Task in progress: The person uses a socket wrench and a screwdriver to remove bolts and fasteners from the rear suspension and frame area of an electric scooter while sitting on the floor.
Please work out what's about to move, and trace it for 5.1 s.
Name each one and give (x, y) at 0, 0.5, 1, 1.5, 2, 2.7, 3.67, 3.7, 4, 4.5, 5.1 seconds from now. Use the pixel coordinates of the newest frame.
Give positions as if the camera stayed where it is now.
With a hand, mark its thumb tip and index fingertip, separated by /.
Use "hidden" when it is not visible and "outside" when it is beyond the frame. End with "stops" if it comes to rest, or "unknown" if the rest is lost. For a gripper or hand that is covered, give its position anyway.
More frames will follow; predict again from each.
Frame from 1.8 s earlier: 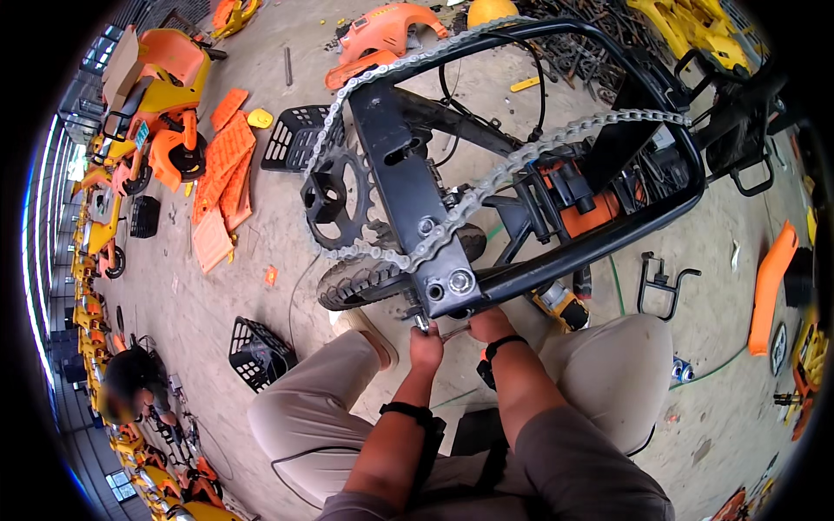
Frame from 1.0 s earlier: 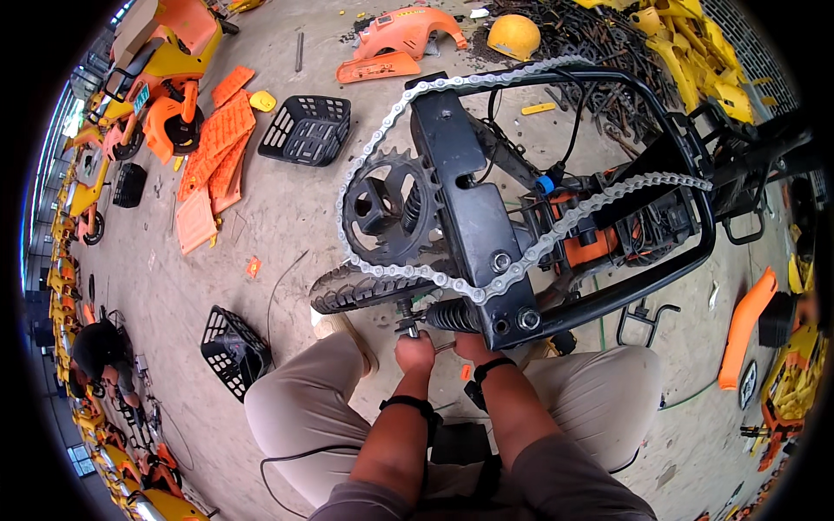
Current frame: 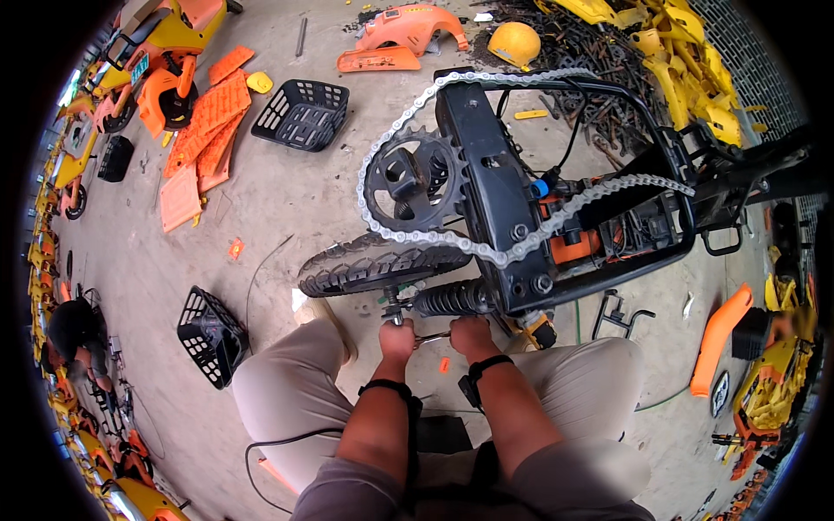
ratchet socket wrench with red handle: (437, 336) (443, 337) (436, 339) (443, 334) (444, 338) (446, 332) (448, 333) (447, 333) (433, 341) (445, 335) (404, 343)
left hand: (408, 321)/(406, 330) (414, 319)/(415, 328) (411, 314)/(409, 322) (409, 317)/(403, 324) (408, 318)/(399, 324) (414, 315)/(411, 323) (411, 313)/(411, 319) (412, 313)/(411, 318) (409, 314)/(409, 318) stops
right hand: (455, 329)/(456, 327) (474, 335)/(475, 334) (464, 342)/(466, 340) (484, 329)/(486, 324) (484, 343)/(487, 339) (487, 323)/(490, 324) (487, 329)/(488, 328) (490, 326)/(491, 325) (462, 345)/(467, 346) (489, 333)/(491, 331) (416, 363)/(423, 359)

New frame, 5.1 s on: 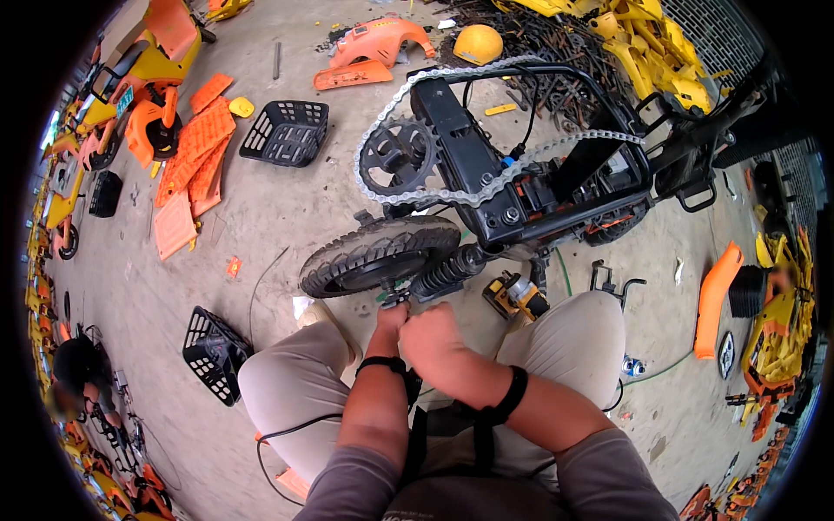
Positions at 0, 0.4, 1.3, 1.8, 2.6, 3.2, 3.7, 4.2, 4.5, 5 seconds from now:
ratchet socket wrench with red handle: (405, 332) (443, 323) (440, 323) (426, 330) (439, 325) (434, 328) (424, 330) (439, 322) (438, 325) (399, 324)
right hand: (418, 343)/(424, 340) (483, 309)/(485, 308) (480, 315)/(480, 310) (458, 330)/(458, 328) (481, 319)/(482, 318) (470, 325)/(472, 323) (450, 330)/(453, 329) (471, 314)/(476, 312) (474, 318)/(476, 317) (413, 346)/(412, 338)

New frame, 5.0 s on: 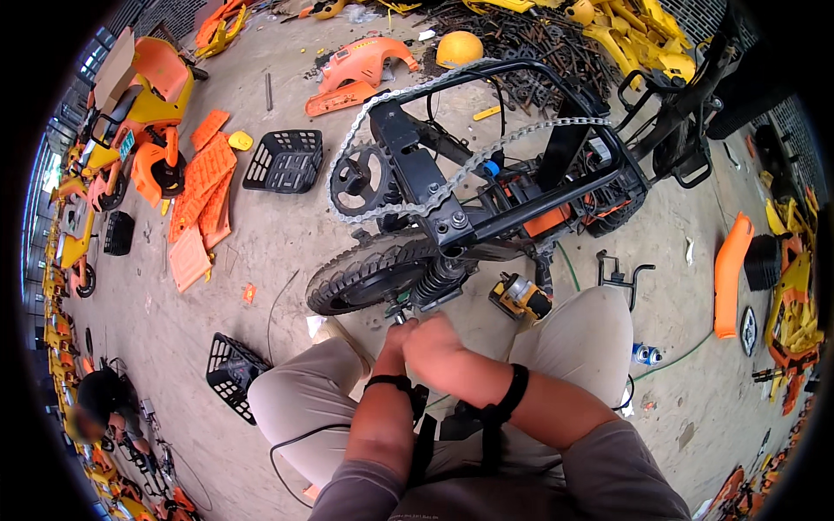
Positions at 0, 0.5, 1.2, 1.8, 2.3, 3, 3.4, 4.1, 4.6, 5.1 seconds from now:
ratchet socket wrench with red handle: (408, 332) (446, 330) (444, 331) (404, 323) (448, 328) (409, 332) (446, 332) (443, 331) (408, 332) (450, 327)
right hand: (419, 352)/(418, 345) (482, 322)/(482, 317) (474, 320)/(476, 318) (415, 361)/(418, 358) (482, 316)/(483, 312) (429, 351)/(431, 348) (484, 327)/(486, 322) (474, 322)/(478, 321) (423, 351)/(426, 347) (483, 317)/(488, 314)

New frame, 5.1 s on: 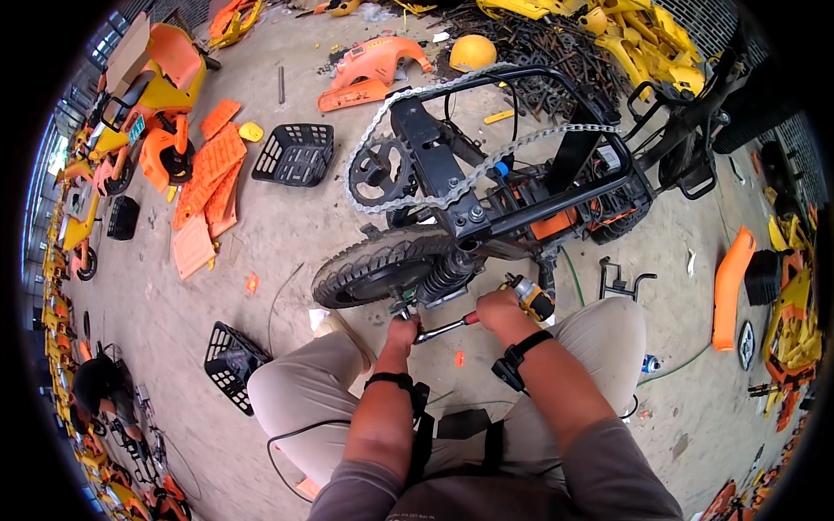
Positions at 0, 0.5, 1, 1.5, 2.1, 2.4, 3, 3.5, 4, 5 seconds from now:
ratchet socket wrench with red handle: (450, 327) (405, 315) (433, 335) (432, 321) (462, 323) (456, 326) (432, 334) (433, 335) (445, 328) (441, 327)
left hand: (417, 315)/(416, 321) (419, 320)/(413, 317) (425, 302)/(410, 300) (419, 293)/(407, 294) (431, 308)/(421, 306) (420, 318)/(408, 320) (414, 324)/(416, 329) (421, 317)/(423, 323) (416, 317)/(419, 324) (416, 318)/(414, 319)
right hand: (483, 317)/(488, 314) (412, 362)/(413, 357) (442, 355)/(439, 343) (437, 344)/(434, 331) (483, 324)/(485, 319) (492, 322)/(489, 319) (453, 332)/(455, 329) (450, 338)/(450, 334) (476, 318)/(478, 315) (470, 319)/(471, 319)

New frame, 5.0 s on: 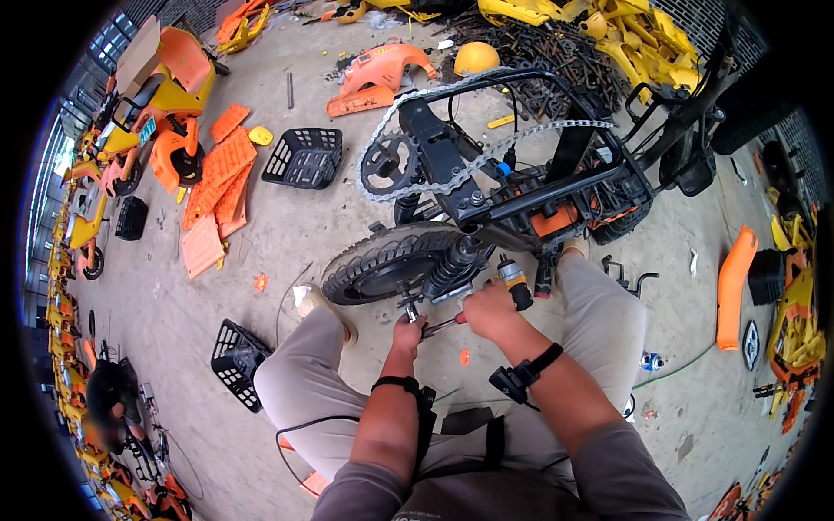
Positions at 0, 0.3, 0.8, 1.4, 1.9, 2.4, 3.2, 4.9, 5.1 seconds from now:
ratchet socket wrench with red handle: (448, 323) (410, 317) (448, 326) (441, 332) (447, 327) (446, 328) (439, 330) (419, 334) (419, 331)
left hand: (424, 315)/(422, 316) (415, 314)/(419, 315) (418, 315)/(418, 316) (413, 314)/(417, 315) (409, 317)/(416, 315) (403, 315)/(414, 313) (404, 310)/(411, 309) (421, 310)/(421, 318) (421, 309)/(420, 319)
right hand: (476, 313)/(478, 313) (407, 348)/(408, 335) (482, 318)/(486, 314) (467, 330)/(468, 325) (481, 318)/(481, 317) (477, 318)/(478, 318) (469, 323)/(467, 323) (414, 360)/(414, 351) (440, 339)/(442, 336)

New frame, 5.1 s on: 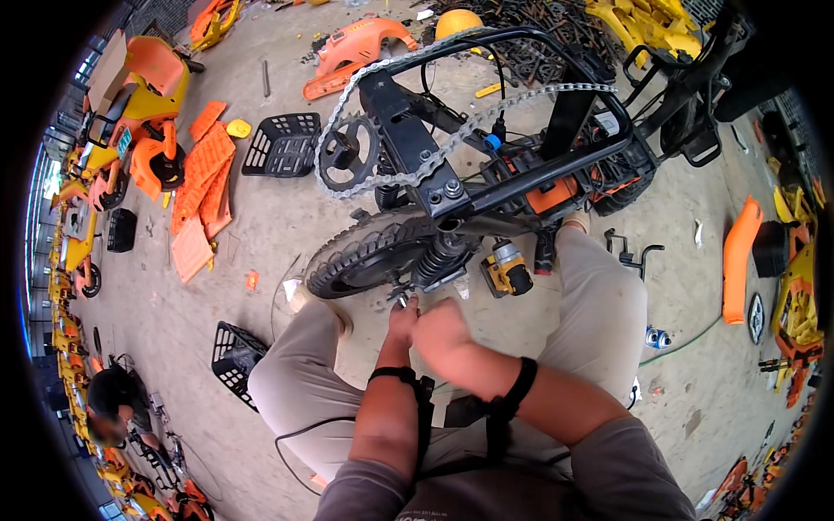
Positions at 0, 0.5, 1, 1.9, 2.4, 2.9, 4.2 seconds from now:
ratchet socket wrench with red handle: (414, 320) (419, 323) (456, 329) (471, 296) hidden hidden hidden
small metal axle nut: hidden hidden (398, 296) (395, 306) (393, 315) (391, 318) hidden
left hand: (416, 296)/(416, 306) (416, 295)/(416, 303) (410, 293)/(406, 296) (392, 306)/(403, 309) (389, 306)/(397, 306) (384, 308)/(393, 308) (383, 302)/(397, 300)
right hand: (435, 331)/(437, 327) (422, 356)/(422, 351) (464, 364)/(465, 362) (482, 327)/(479, 327) stops

